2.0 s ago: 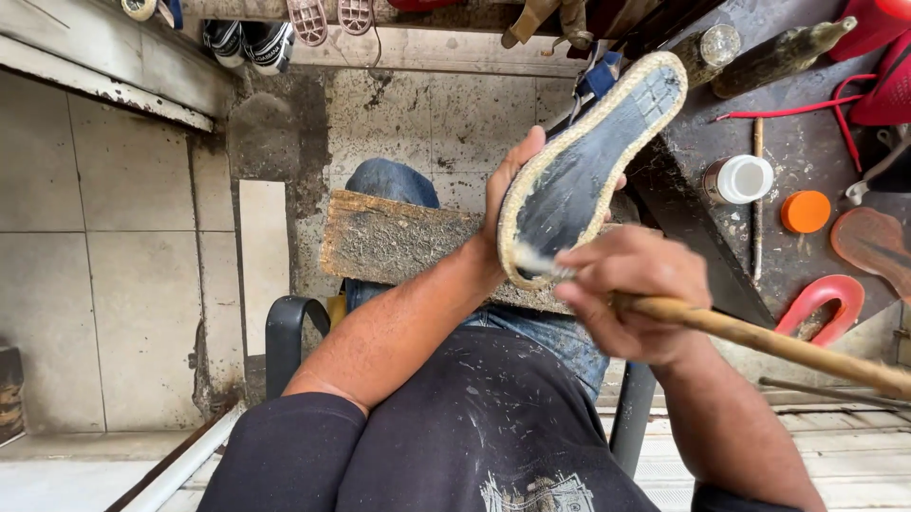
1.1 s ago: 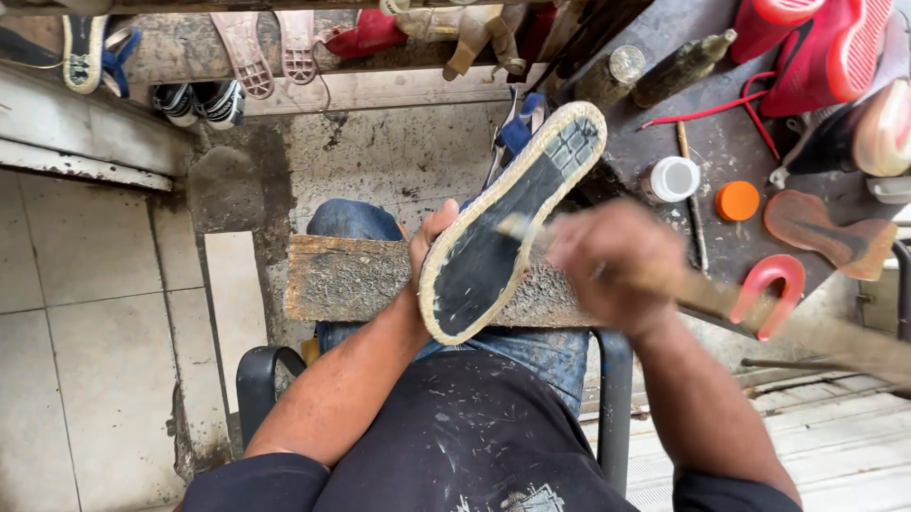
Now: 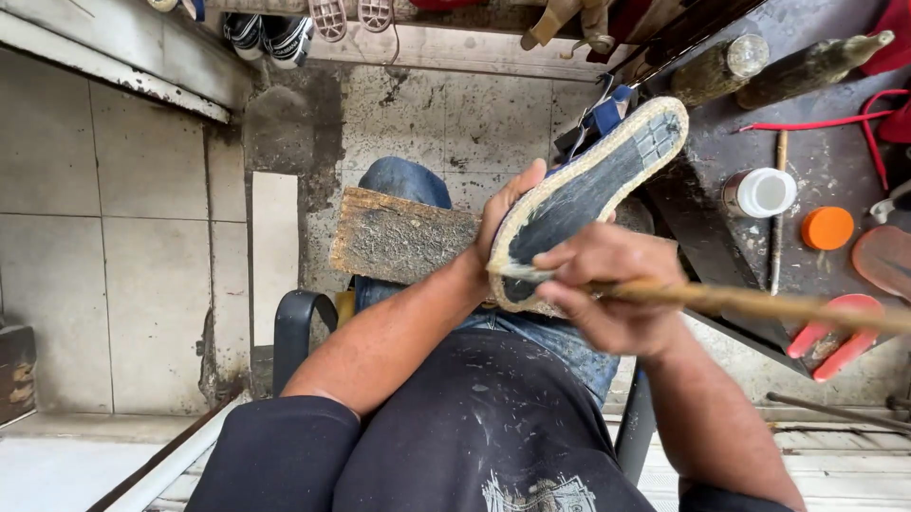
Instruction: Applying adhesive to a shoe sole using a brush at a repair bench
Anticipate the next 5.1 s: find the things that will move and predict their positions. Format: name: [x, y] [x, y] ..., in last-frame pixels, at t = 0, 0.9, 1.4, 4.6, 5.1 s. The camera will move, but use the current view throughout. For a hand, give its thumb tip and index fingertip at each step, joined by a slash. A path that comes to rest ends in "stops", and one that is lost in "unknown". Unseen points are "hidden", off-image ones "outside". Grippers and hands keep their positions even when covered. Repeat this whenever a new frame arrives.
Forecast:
long wooden-handled brush: [712, 297] [689, 383] [672, 310] hidden hidden
blue-strapped sandal with rope-edged sole: [587, 196] [549, 150] [527, 161] outside outside
blue-strapped sandal with rope-edged sole: [168, 6] hidden hidden outside outside
left hand: [543, 163]/[585, 200] [492, 117]/[567, 142] [473, 142]/[540, 155] outside [178, 38]/[142, 32]
right hand: [542, 289]/[563, 285] [564, 296]/[565, 325] [530, 272]/[560, 302] unknown

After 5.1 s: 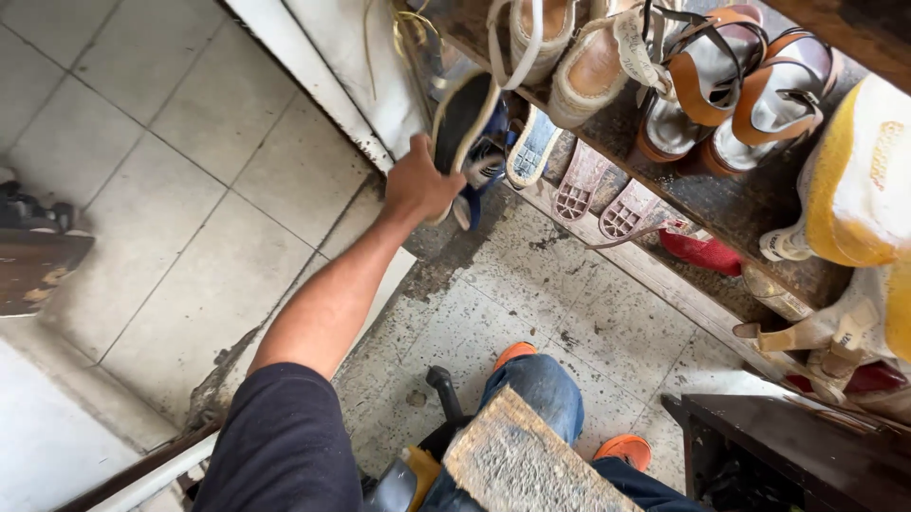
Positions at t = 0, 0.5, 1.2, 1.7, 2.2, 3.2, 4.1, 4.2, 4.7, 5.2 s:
blue-strapped sandal with rope-edged sole: [464, 128] [633, 414] outside outside outside outside outside outside outside outside
left hand: [474, 183]/[441, 152] [559, 463]/[566, 399] outside outside outside outside outside outside outside outside

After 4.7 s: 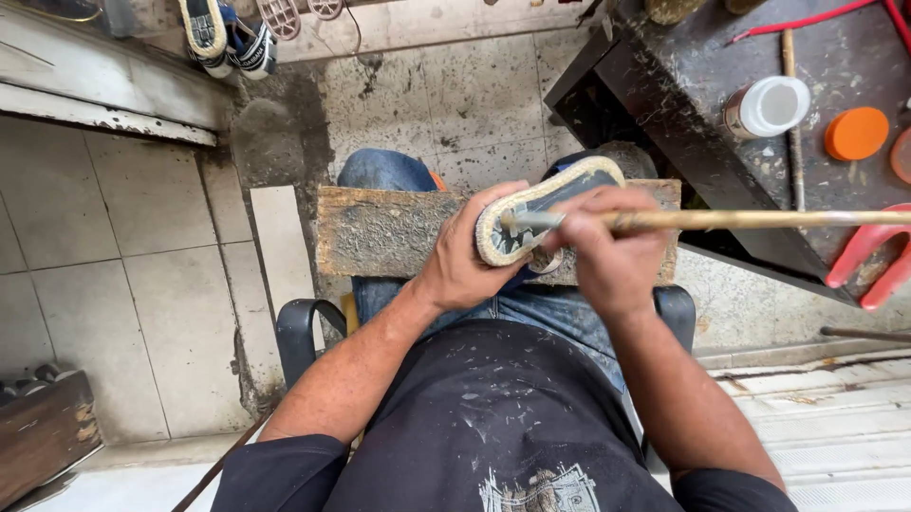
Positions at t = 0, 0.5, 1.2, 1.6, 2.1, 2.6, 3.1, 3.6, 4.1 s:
long wooden-handled brush: [712, 219] [856, 149] [767, 278] [775, 220] [738, 266] [722, 308] [766, 322] hidden hidden
blue-strapped sandal with rope-edged sole: [548, 206] [563, 221] [505, 257] [492, 227] [490, 231] [501, 249] [490, 266] [260, 232] outside
left hand: [534, 255]/[519, 182] [527, 243]/[544, 150] [450, 197]/[487, 166] [393, 172]/[499, 149] [456, 178]/[484, 167] [511, 202]/[516, 193] [494, 221]/[508, 211] [191, 206]/[249, 146] outside
right hand: [565, 212]/[586, 215] [623, 133]/[658, 118] [526, 234]/[550, 229] [555, 176]/[578, 175] [553, 205]/[576, 206] [541, 244]/[562, 246] [552, 282]/[570, 299] outside [359, 360]/[310, 325]

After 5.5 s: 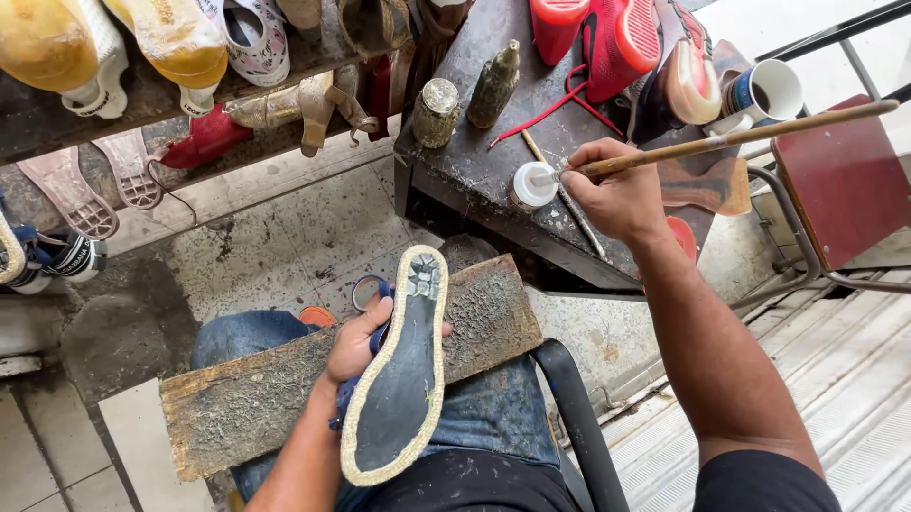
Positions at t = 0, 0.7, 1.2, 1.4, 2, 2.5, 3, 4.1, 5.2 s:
long wooden-handled brush: [719, 142] [630, 259] [586, 358] [615, 377] [604, 341] [610, 367] [599, 418] [611, 327] [720, 157]
blue-strapped sandal with rope-edged sole: [400, 370] [399, 370] [405, 428] [398, 459] [400, 421] [410, 401] [407, 401] [407, 438] [406, 432]
left hand: [403, 299]/[429, 274] [384, 309]/[437, 322] [405, 378]/[418, 361] [398, 393]/[415, 373] [394, 368]/[404, 341] [396, 341]/[401, 319] [387, 349]/[393, 321] [403, 378]/[413, 352] [366, 455]/[399, 410]
right hand: [570, 177]/[572, 165] [598, 235]/[597, 240] [466, 346]/[482, 346] [460, 358]/[481, 356] [468, 386]/[489, 383] [449, 374]/[481, 373] [432, 405]/[459, 431] [489, 299]/[524, 314] [579, 171]/[592, 166]

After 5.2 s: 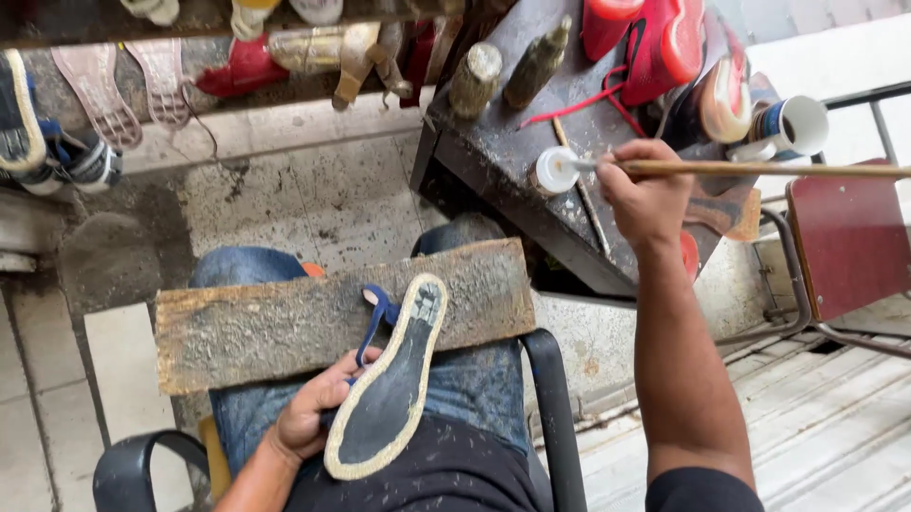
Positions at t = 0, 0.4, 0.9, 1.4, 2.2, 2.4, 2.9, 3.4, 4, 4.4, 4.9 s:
long wooden-handled brush: [740, 168] [690, 213] [559, 345] [571, 333] [530, 333] [582, 268] [538, 266] [530, 276] [522, 311] [578, 246] [539, 279]
blue-strapped sandal with rope-edged sole: [389, 380] [403, 343] [405, 324] [392, 336] [391, 334] [391, 333] [383, 330] stops
left hand: [348, 390]/[384, 360] [365, 334]/[394, 316] [368, 334]/[383, 306] [401, 439]/[356, 332] [401, 422]/[359, 342] [389, 420]/[357, 337] [380, 414]/[349, 327] [381, 408]/[347, 321] [388, 406]/[354, 319] [367, 412]/[343, 329] [369, 410]/[342, 324]
right hand: [603, 161]/[616, 158] [626, 182]/[630, 197] [427, 349]/[445, 334] [434, 312]/[452, 306] [410, 368]/[426, 355] [455, 254]/[469, 250] [428, 291]/[443, 282] [425, 322]/[440, 308] [405, 319]/[427, 320] [451, 240]/[466, 237] [423, 298]/[437, 290]

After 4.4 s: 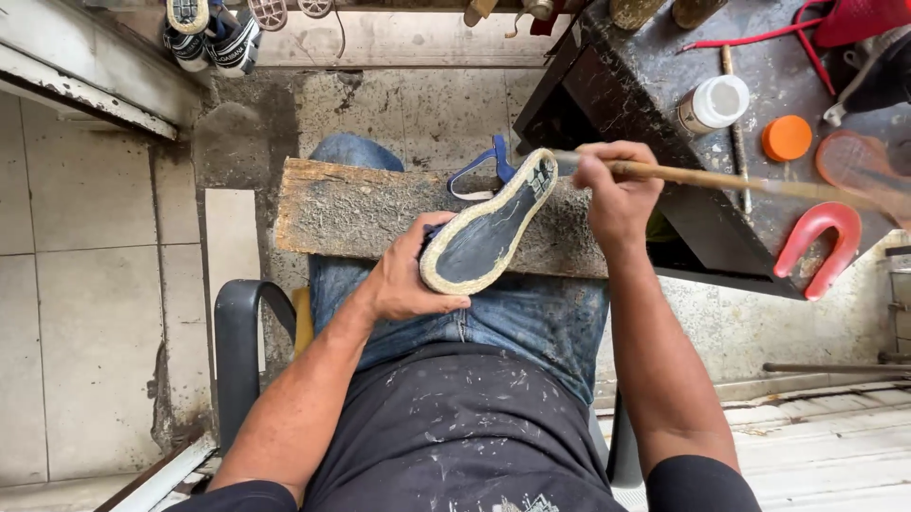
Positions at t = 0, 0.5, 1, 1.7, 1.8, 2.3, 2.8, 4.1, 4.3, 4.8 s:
long wooden-handled brush: [733, 182] [679, 208] [896, 165] outside outside [792, 156] [724, 160] [734, 226] [748, 129] [736, 182]
blue-strapped sandal with rope-edged sole: [490, 226] [491, 224] [488, 205] [494, 183] [489, 178] [517, 162] [525, 184] [497, 238] [496, 233] [486, 230]
left hand: [463, 305]/[456, 220] [467, 303]/[456, 215] [473, 269]/[453, 172] [442, 205]/[463, 125] [435, 197]/[456, 126] [467, 200]/[466, 102] [465, 194]/[491, 105] [468, 139]/[521, 157] [468, 133]/[517, 152] [452, 134]/[499, 152]
right hand: [581, 156]/[599, 156] [541, 207]/[556, 204] [749, 133]/[763, 136] [782, 94]/[800, 90] [801, 103]/[822, 98] [777, 122]/[753, 124] [564, 144]/[600, 129] [543, 142]/[561, 190] [563, 87]/[591, 100] [549, 201]/[566, 208]

